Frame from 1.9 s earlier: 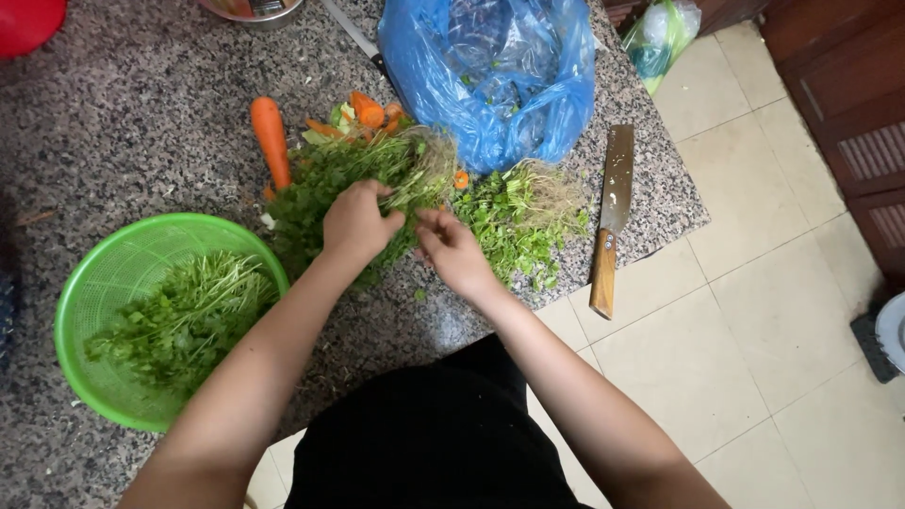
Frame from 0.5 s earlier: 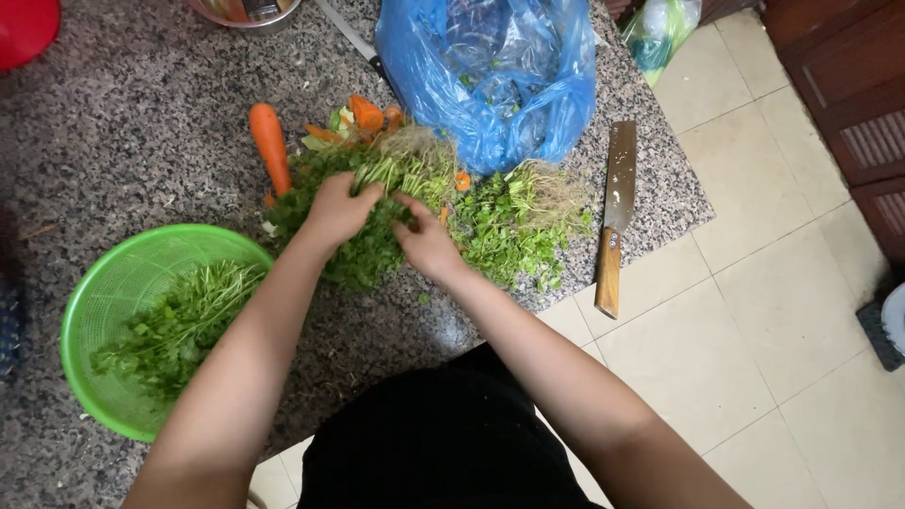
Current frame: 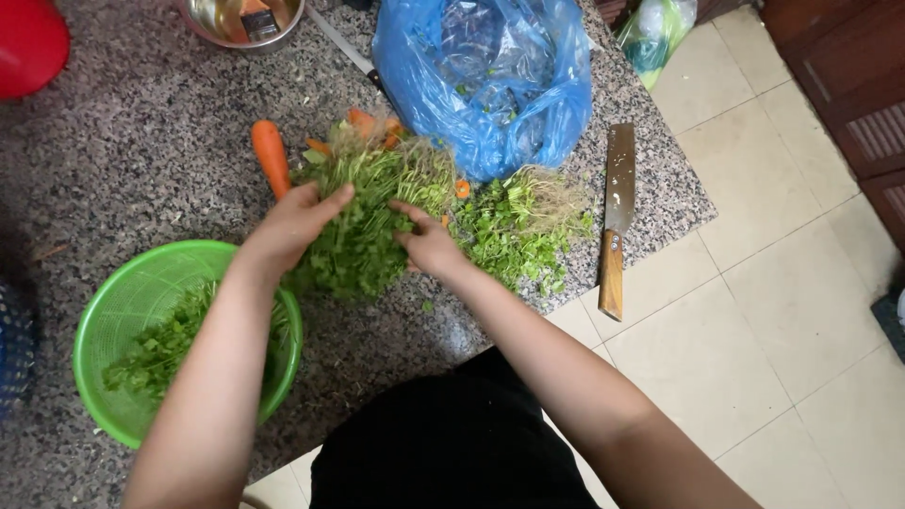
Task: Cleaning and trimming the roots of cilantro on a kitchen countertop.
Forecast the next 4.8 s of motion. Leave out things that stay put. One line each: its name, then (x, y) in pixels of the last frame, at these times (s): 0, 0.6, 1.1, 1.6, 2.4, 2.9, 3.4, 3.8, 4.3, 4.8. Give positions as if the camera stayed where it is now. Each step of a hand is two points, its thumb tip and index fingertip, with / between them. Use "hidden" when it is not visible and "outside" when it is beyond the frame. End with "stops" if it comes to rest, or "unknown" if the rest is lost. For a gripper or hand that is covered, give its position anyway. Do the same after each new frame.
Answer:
small bunch of cilantro with roots: (325, 191) (273, 154) (482, 241) (503, 248) (499, 255) (493, 256) (495, 256) (494, 253) (489, 255) (486, 250)
left hand: (345, 187)/(351, 189) (274, 137)/(283, 145) (484, 244)/(465, 222) (499, 244)/(500, 225) (498, 238)/(500, 234) (486, 222)/(495, 222) (492, 226)/(496, 226) (494, 237)/(494, 230) (486, 230)/(490, 243) (487, 235)/(489, 243)
right hand: (393, 236)/(392, 202) (411, 244)/(401, 204) (519, 231)/(504, 219) (524, 231)/(511, 226) (526, 230)/(518, 229) (527, 235)/(514, 231) (521, 247)/(511, 236) (509, 252)/(491, 242) (506, 245)/(512, 238) (508, 248)/(508, 247)

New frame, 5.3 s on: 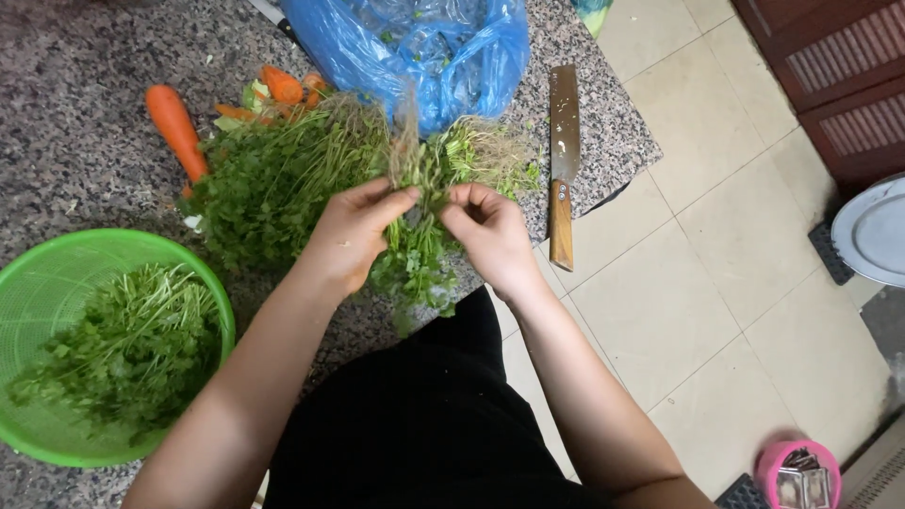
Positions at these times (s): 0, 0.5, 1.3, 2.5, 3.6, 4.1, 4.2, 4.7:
small bunch of cilantro with roots: (416, 218) (410, 221) (409, 215) (389, 200) (393, 200) (404, 208) (404, 205) (412, 205)
left hand: (411, 195)/(417, 195) (401, 193)/(409, 191) (413, 178)/(412, 187) (394, 170)/(412, 178) (393, 163)/(386, 191) (412, 174)/(424, 181) (409, 186)/(423, 182) (409, 188)/(420, 162)
right hand: (446, 210)/(444, 208) (432, 211)/(427, 195) (430, 189)/(431, 179) (407, 231)/(406, 190) (440, 208)/(441, 186) (424, 216)/(430, 195) (429, 215)/(426, 197) (429, 220)/(419, 218)

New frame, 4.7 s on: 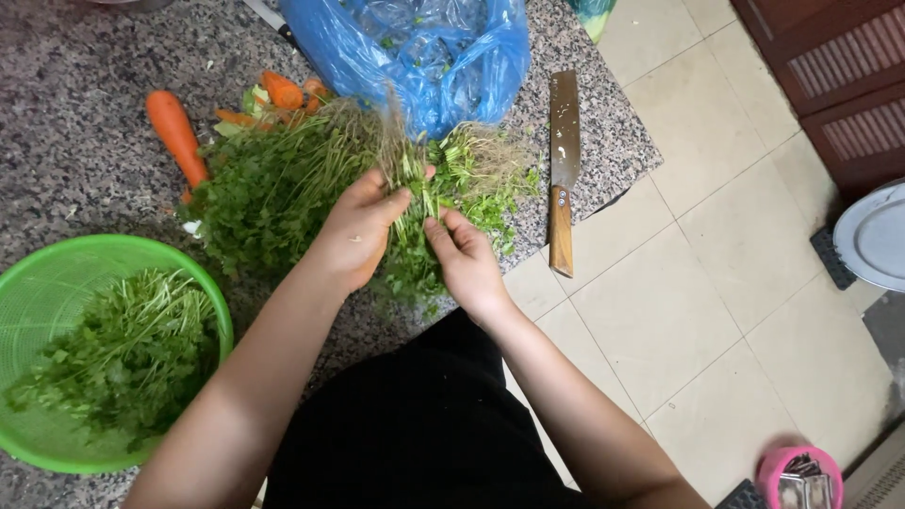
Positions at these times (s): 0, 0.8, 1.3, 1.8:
small bunch of cilantro with roots: (412, 209) (417, 211) (420, 225) (420, 229)
left hand: (409, 193)/(420, 167) (412, 197)/(423, 181) (416, 198)/(429, 187) (415, 181)/(419, 157)
right hand: (428, 224)/(419, 222) (440, 205)/(442, 202) (427, 216)/(428, 203) (415, 222)/(414, 209)

